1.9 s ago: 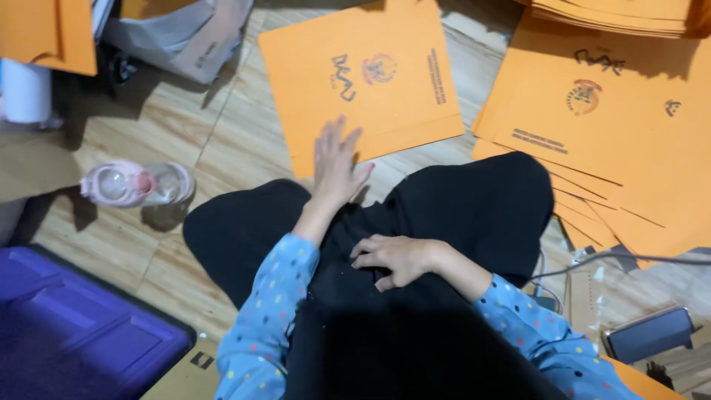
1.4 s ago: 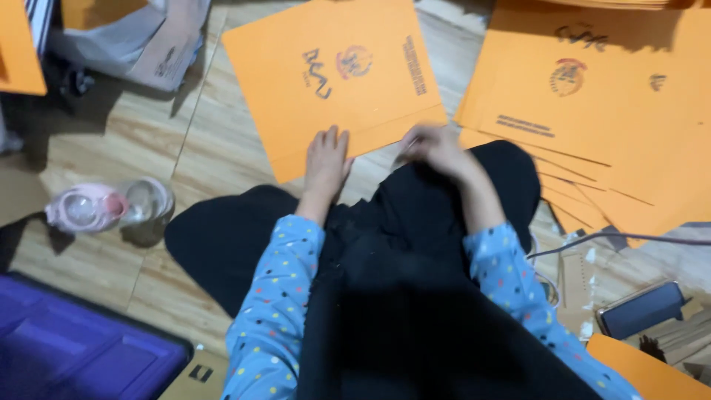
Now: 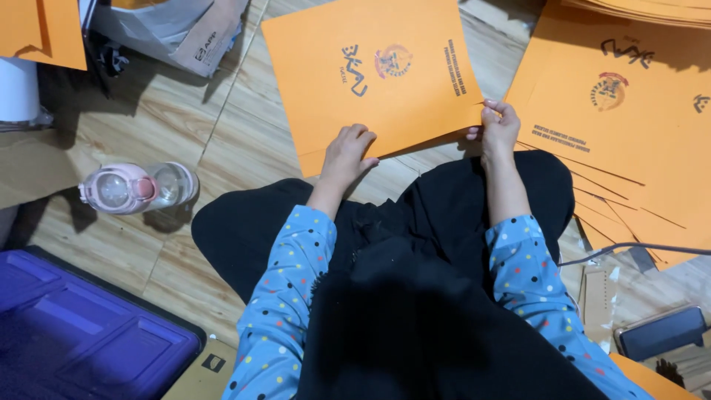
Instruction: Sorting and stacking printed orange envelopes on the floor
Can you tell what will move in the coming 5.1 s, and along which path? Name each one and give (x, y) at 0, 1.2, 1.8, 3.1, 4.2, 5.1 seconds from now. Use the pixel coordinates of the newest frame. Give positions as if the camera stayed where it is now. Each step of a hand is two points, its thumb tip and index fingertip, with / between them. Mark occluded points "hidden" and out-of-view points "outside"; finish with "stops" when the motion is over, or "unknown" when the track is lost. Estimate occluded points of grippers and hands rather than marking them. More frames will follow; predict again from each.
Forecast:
orange printed envelope: (374, 76) (372, 79) (368, 82) (367, 70) (360, 78) (365, 80)
left hand: (377, 164)/(374, 140) (374, 159)/(370, 137) (379, 158)/(374, 136) (365, 139)/(357, 127) (383, 180)/(372, 129) (343, 161)/(362, 140)
right hand: (486, 109)/(487, 104) (388, 150)/(393, 144) (391, 148)/(395, 144) (394, 118)/(389, 115) (461, 86)/(465, 82) (385, 210)/(373, 188)

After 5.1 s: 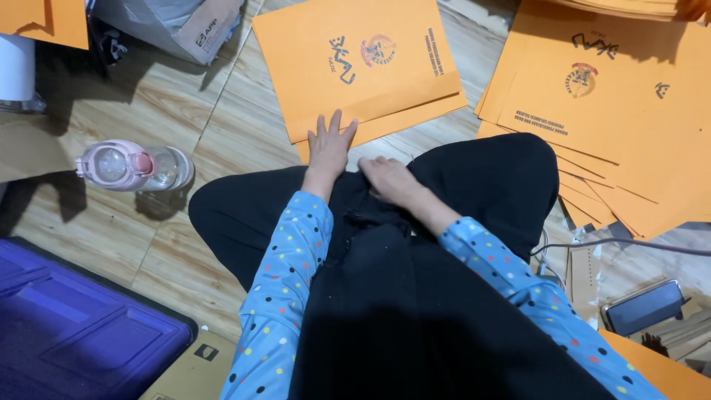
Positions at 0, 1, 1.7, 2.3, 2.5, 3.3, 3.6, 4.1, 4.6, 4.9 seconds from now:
orange printed envelope: (358, 62) (355, 60) (354, 63) (359, 65) (358, 65) (365, 24) hidden hidden hidden hidden
orange printed envelope: (398, 121) (398, 121) (398, 121) (398, 121) (398, 121) (398, 121) (398, 121) (354, 72) stops
teal lighter: hidden (440, 87) (393, 143) (355, 188) stops
left hand: (337, 144)/(355, 123) (330, 115)/(334, 96) (337, 112)/(333, 98) (345, 122)/(344, 107) (353, 122)/(347, 112) (290, 109)/(277, 97) (362, 138)/(352, 117) (364, 147)/(355, 124) (359, 138)/(355, 131) (352, 128)/(354, 132)
right hand: (378, 193)/(366, 170) (428, 103)/(435, 97) (323, 168)/(322, 168) (358, 197)/(365, 186) (353, 181)/(362, 175) (436, 31)/(437, 18) (423, 0)/(424, 9) (454, 98)/(463, 101) (464, 93)/(467, 90) (385, 133)/(390, 122)

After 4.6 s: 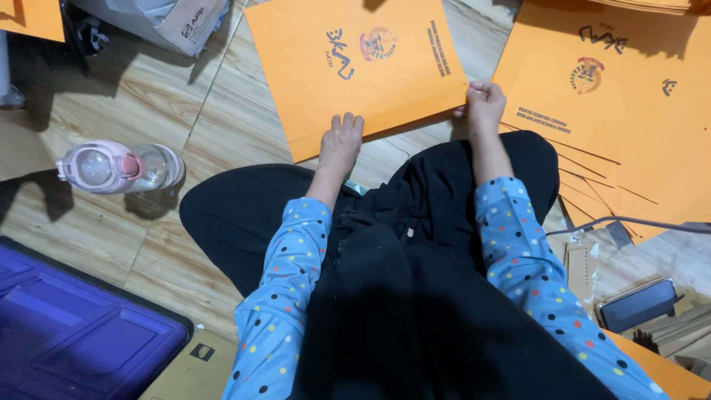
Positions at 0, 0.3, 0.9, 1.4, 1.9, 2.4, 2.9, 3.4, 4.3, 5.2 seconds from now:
orange printed envelope: (358, 63) (357, 61) (357, 55) (354, 55) (353, 57) (354, 55) (354, 55) (352, 56) (352, 51) (381, 14)
teal lighter: (355, 188) (355, 188) (355, 188) (355, 188) (355, 188) (342, 168) (315, 131) (470, 74) (336, 179) (351, 177)
left hand: (360, 133)/(356, 126) (353, 123)/(355, 128) (353, 120)/(348, 109) (322, 133)/(312, 114) (298, 141)/(277, 111) (298, 124)/(294, 119) (299, 127)/(293, 121) (298, 127)/(292, 117) (330, 131)/(324, 117) (275, 107)/(256, 89)
right hand: (470, 87)/(473, 83) (388, 130)/(393, 119) (385, 109)/(388, 98) (426, 90)/(431, 78) (445, 99)/(465, 74) (348, 181)/(343, 163) (325, 137)/(327, 126) (461, 89)/(473, 81) (341, 183)/(344, 172) (408, 117)/(407, 118)

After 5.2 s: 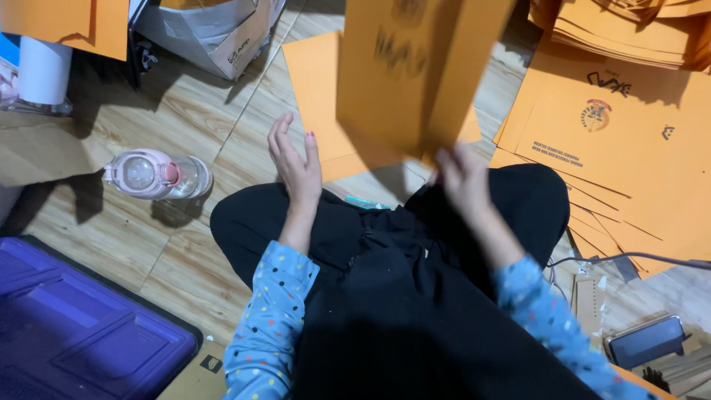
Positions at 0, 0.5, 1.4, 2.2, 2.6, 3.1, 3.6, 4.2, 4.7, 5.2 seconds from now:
orange printed envelope: (322, 106) (322, 106) (322, 106) (382, 90) stops
left hand: (314, 135)/(298, 118) (378, 163)/(372, 135) (377, 167)/(368, 141) stops

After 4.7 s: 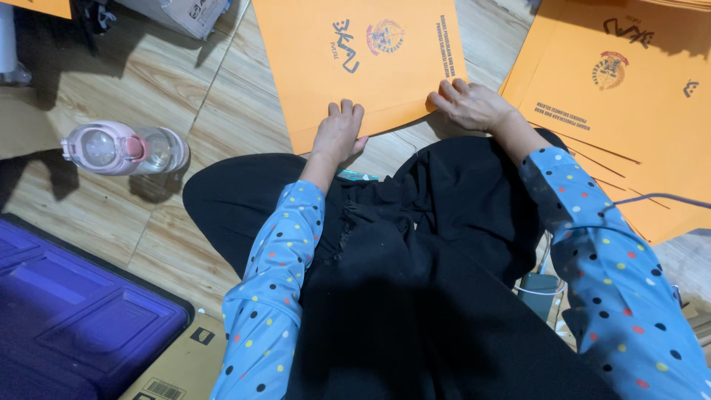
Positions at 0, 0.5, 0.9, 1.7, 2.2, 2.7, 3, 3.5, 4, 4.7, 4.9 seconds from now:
teal lighter: (357, 176) (357, 176) (357, 176) (357, 176) (357, 176) (357, 176) (357, 176) (357, 176) (357, 176) (357, 176) (337, 171)
left hand: (366, 140)/(354, 112) (365, 139)/(353, 110) (356, 139)/(350, 118) (351, 141)/(351, 115) (354, 136)/(358, 106) (347, 118)/(350, 123) (342, 112)/(343, 116) (343, 120)/(334, 101) (297, 133)/(284, 114) (317, 123)/(310, 120) (313, 124)/(303, 117)
right hand: (444, 111)/(436, 96) (444, 107)/(436, 95) (445, 109)/(435, 96) (445, 112)/(435, 96) (426, 123)/(423, 98) (380, 115)/(387, 114) (381, 105)/(385, 105) (388, 99)/(384, 86) (452, 90)/(453, 68) (357, 167)/(359, 155) (351, 180)/(349, 165)

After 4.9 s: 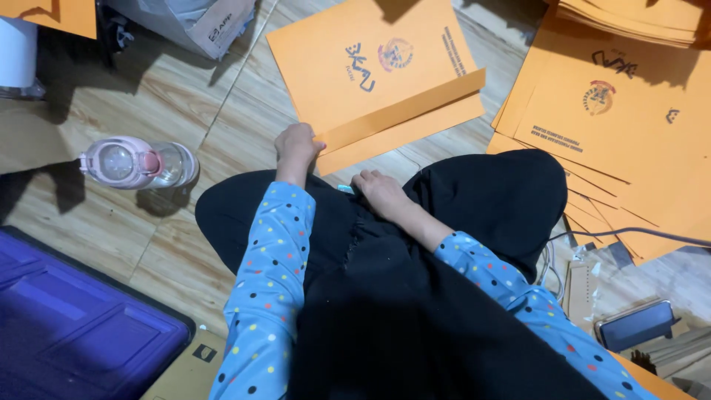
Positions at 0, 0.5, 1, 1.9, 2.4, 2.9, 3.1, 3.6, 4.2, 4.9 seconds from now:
teal lighter: (347, 189) (357, 182) (367, 175) (413, 143) (408, 146) (360, 137) (352, 137) (478, 80) (475, 83) (470, 86)
left hand: (323, 143)/(313, 137) (320, 149)/(307, 139) (318, 138)/(316, 128) (385, 193)/(367, 191) (383, 198)/(371, 193) (333, 139)/(324, 121) (332, 142)/(325, 130) (335, 143)/(326, 133) (332, 141)/(326, 137) (329, 141)/(325, 135)
right hand: (361, 198)/(358, 183) (367, 191)/(364, 177) (360, 195)/(366, 175) (412, 153)/(413, 149) (407, 153)/(409, 151) (362, 149)/(368, 133) (362, 149)/(365, 138) (474, 89)/(484, 85) (325, 171)/(322, 167) (464, 98)/(475, 93)

